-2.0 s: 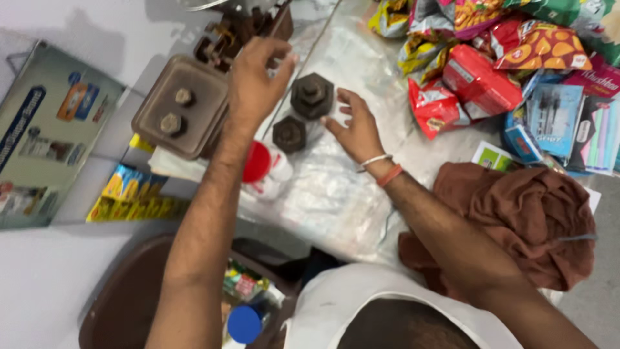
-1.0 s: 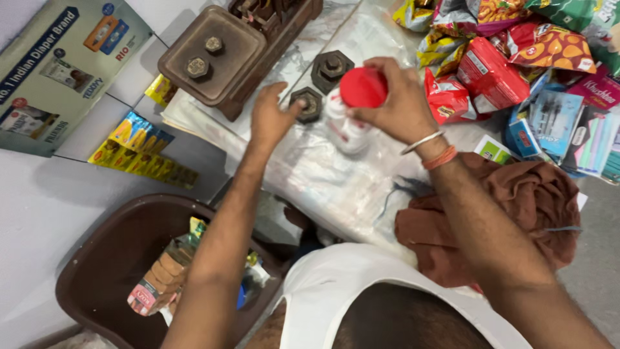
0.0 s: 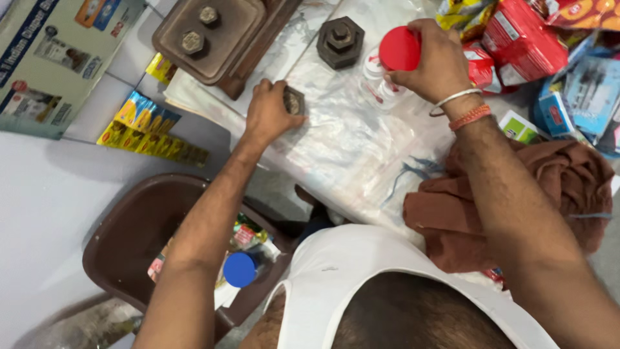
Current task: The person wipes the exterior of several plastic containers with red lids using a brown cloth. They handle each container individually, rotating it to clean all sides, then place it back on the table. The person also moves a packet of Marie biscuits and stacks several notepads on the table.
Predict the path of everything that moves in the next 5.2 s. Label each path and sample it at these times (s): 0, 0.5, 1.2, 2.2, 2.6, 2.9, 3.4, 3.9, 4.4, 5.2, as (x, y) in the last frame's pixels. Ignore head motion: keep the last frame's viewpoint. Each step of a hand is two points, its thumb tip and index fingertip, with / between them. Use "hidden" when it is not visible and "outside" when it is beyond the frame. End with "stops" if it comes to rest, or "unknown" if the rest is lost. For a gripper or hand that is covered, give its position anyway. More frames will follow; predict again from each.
clear plastic jar with red lid: (392, 64) (395, 65) (397, 64) (350, 17) (347, 10) (349, 6) (351, 6) (359, 5) stops
small hexagonal iron weight: (289, 103) (294, 106) (299, 121) (299, 121) (299, 121) (299, 121) (297, 104) (291, 105) (288, 106) (324, 116)
large hexagonal iron weight: (340, 43) (340, 43) (348, 48) (323, 74) (321, 73) (319, 72) (318, 71) (317, 66) (315, 68) (348, 74)
left hand: (302, 121)/(283, 82) (310, 124)/(289, 84) (353, 74)/(342, 28) (328, 102)/(315, 54) (328, 102)/(314, 53) (327, 103)/(300, 46) (313, 113)/(283, 73) (308, 125)/(265, 84) (307, 125)/(267, 85) (305, 131)/(280, 110)
right hand: (390, 76)/(413, 27) (393, 82)/(415, 32) (396, 85)/(415, 35) (354, 32)/outside (355, 24)/outside (350, 23)/outside (348, 20)/outside (314, 97)/(338, 40) (314, 97)/(340, 52) (471, 139)/(513, 91)

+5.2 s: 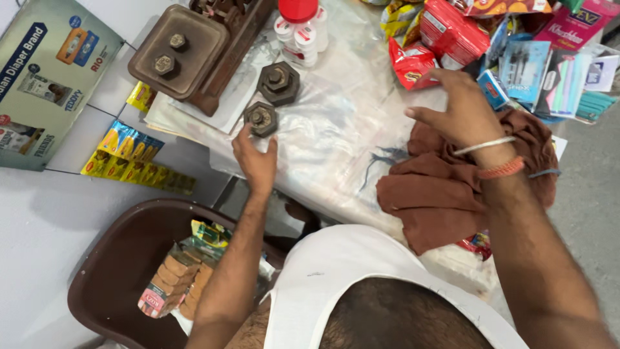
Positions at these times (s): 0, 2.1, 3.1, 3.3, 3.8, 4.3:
brown cloth: (455, 184) (588, 144) (468, 81) (460, 88) (485, 94) (465, 120)
red Marie biscuit packet: (476, 244) (476, 244) (476, 244) (476, 244) (459, 180) (457, 172)
left hand: (275, 140)/(249, 126) (560, 71)/(553, 81) (422, 117)/(411, 101) (398, 151)/(384, 143) (413, 166)/(402, 167) (436, 154)/(432, 158)
right hand: (409, 115)/(430, 70) (593, 159)/(576, 134) (495, 72)/(511, 66) (472, 104)/(519, 77) (476, 124)/(537, 75) (496, 125)/(553, 92)

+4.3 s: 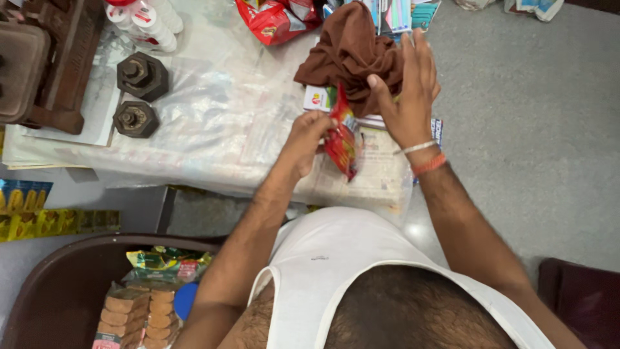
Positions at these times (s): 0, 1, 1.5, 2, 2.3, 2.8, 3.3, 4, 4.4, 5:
brown cloth: (351, 58) (351, 58) (351, 58) (351, 58) (351, 58) (348, 74) (334, 61) (337, 93) (350, 92) (354, 93)
red Marie biscuit packet: (342, 136) (218, 166) (141, 268) (164, 273) stops
green notebook with cartoon animals: (327, 100) (327, 100) (327, 100) (327, 100) (327, 100) (327, 100) (327, 100) (384, 93) (395, 94) (398, 97)
left hand: (332, 123)/(330, 128) (204, 170)/(207, 161) (146, 274)/(131, 277) (199, 211)/(197, 211) (185, 175)/(172, 170) (284, 109)/(268, 93) (312, 47)/(298, 11) (335, 89)/(327, 67) (352, 96)/(346, 71) (355, 98)/(349, 72)
right hand: (370, 82)/(405, 38) (259, 143)/(270, 112) (196, 210)/(189, 177) (257, 171)/(258, 144) (354, 95)/(374, 55) (369, 74)/(377, 55) (362, 98)/(363, 58) (409, 117)/(416, 121) (420, 116)/(422, 118) (418, 123)/(430, 120)

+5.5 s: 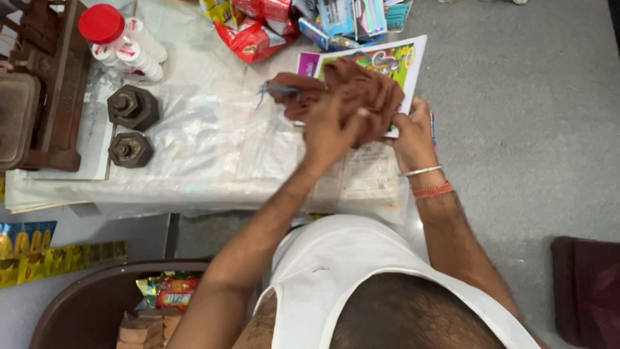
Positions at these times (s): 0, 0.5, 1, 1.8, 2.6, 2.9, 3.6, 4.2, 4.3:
brown cloth: (344, 99) (317, 97) (373, 81) (317, 104) (316, 107) (286, 85) (346, 108) (368, 109) (376, 108)
green notebook with cartoon animals: (373, 78) (371, 98) (341, 113) (357, 112) (357, 111) (382, 78) (359, 100) (349, 100) (347, 102)
left hand: (361, 114)/(355, 90) (341, 109)/(335, 89) (403, 100)/(404, 86) (337, 119)/(330, 100) (321, 126)/(316, 107) (272, 85)/(272, 78) (381, 136)/(384, 117) (382, 123)/(387, 108) (401, 126)/(406, 112)
right hand: (394, 115)/(397, 96) (390, 113)/(385, 107) (390, 129)/(386, 130) (393, 127)/(389, 125) (393, 134)/(394, 123) (424, 107)/(428, 99) (412, 123)/(416, 104) (398, 133)/(396, 120) (401, 136)/(397, 121)

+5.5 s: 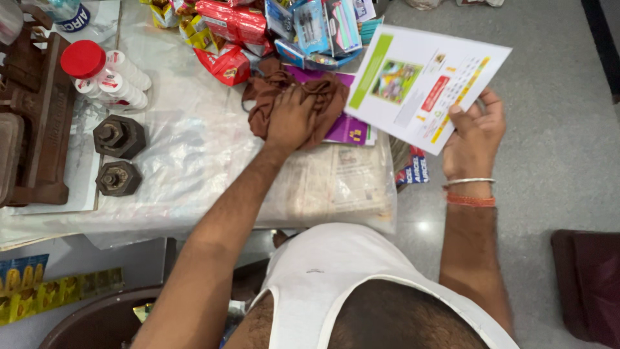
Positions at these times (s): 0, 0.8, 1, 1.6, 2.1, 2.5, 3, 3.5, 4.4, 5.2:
brown cloth: (295, 107) (126, 179) (126, 179) (126, 179) (126, 179) (126, 179) (126, 179) (283, 111) (308, 109) (318, 101)
green notebook with cartoon animals: (426, 87) (252, 131) (265, 138) (178, 134) (88, 62) (82, 57) (70, 60) stops
purple notebook: (347, 121) (347, 121) (347, 121) (347, 121) (347, 121) (347, 121) (347, 121) (345, 106) (350, 134) (340, 137)
left hand: (314, 112)/(313, 98) (278, 142)/(280, 114) (280, 162)/(266, 120) (153, 178)/(155, 160) (69, 100)/(69, 89) (76, 99)/(85, 92) (249, 126)/(232, 102) (312, 148)/(303, 126) (306, 129)/(309, 112) (316, 115)/(315, 98)
right hand: (454, 108)/(475, 86) (293, 181)/(292, 124) (273, 132)/(282, 82) (227, 122)/(226, 103) (124, 81)/(134, 60) (130, 77)/(147, 60) (300, 115)/(305, 106) (359, 145)/(379, 137) (365, 162)/(376, 152) (374, 162)/(378, 158)

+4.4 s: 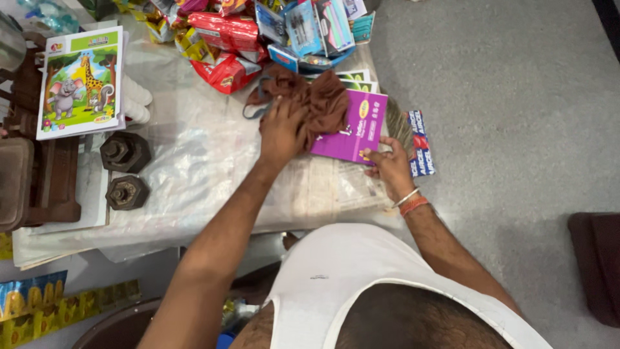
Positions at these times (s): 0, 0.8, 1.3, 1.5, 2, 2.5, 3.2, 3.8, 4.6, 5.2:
brown cloth: (302, 104) (312, 96) (289, 128) (278, 116) (230, 65) (315, 107) (330, 86) (305, 107) (320, 100) (320, 100)
purple notebook: (349, 126) (339, 130) (342, 123) (340, 121) (326, 123) (336, 130) (339, 136) (427, 70) (147, 89) (66, 73)
left hand: (305, 126)/(306, 109) (313, 111)/(310, 95) (296, 161)/(294, 140) (280, 144)/(278, 133) (226, 94)/(225, 81) (320, 135)/(321, 122) (327, 96)/(327, 88) (302, 119)/(298, 94) (174, 152)/(143, 130) (36, 94)/(30, 81)
right hand: (366, 152)/(376, 141) (375, 152)/(379, 147) (369, 139)/(370, 141) (376, 139)/(381, 126) (377, 131)/(368, 130) (377, 148)/(371, 143) (389, 148)/(380, 145) (451, 132)/(463, 117) (199, 154)/(206, 132) (117, 99)/(117, 85)

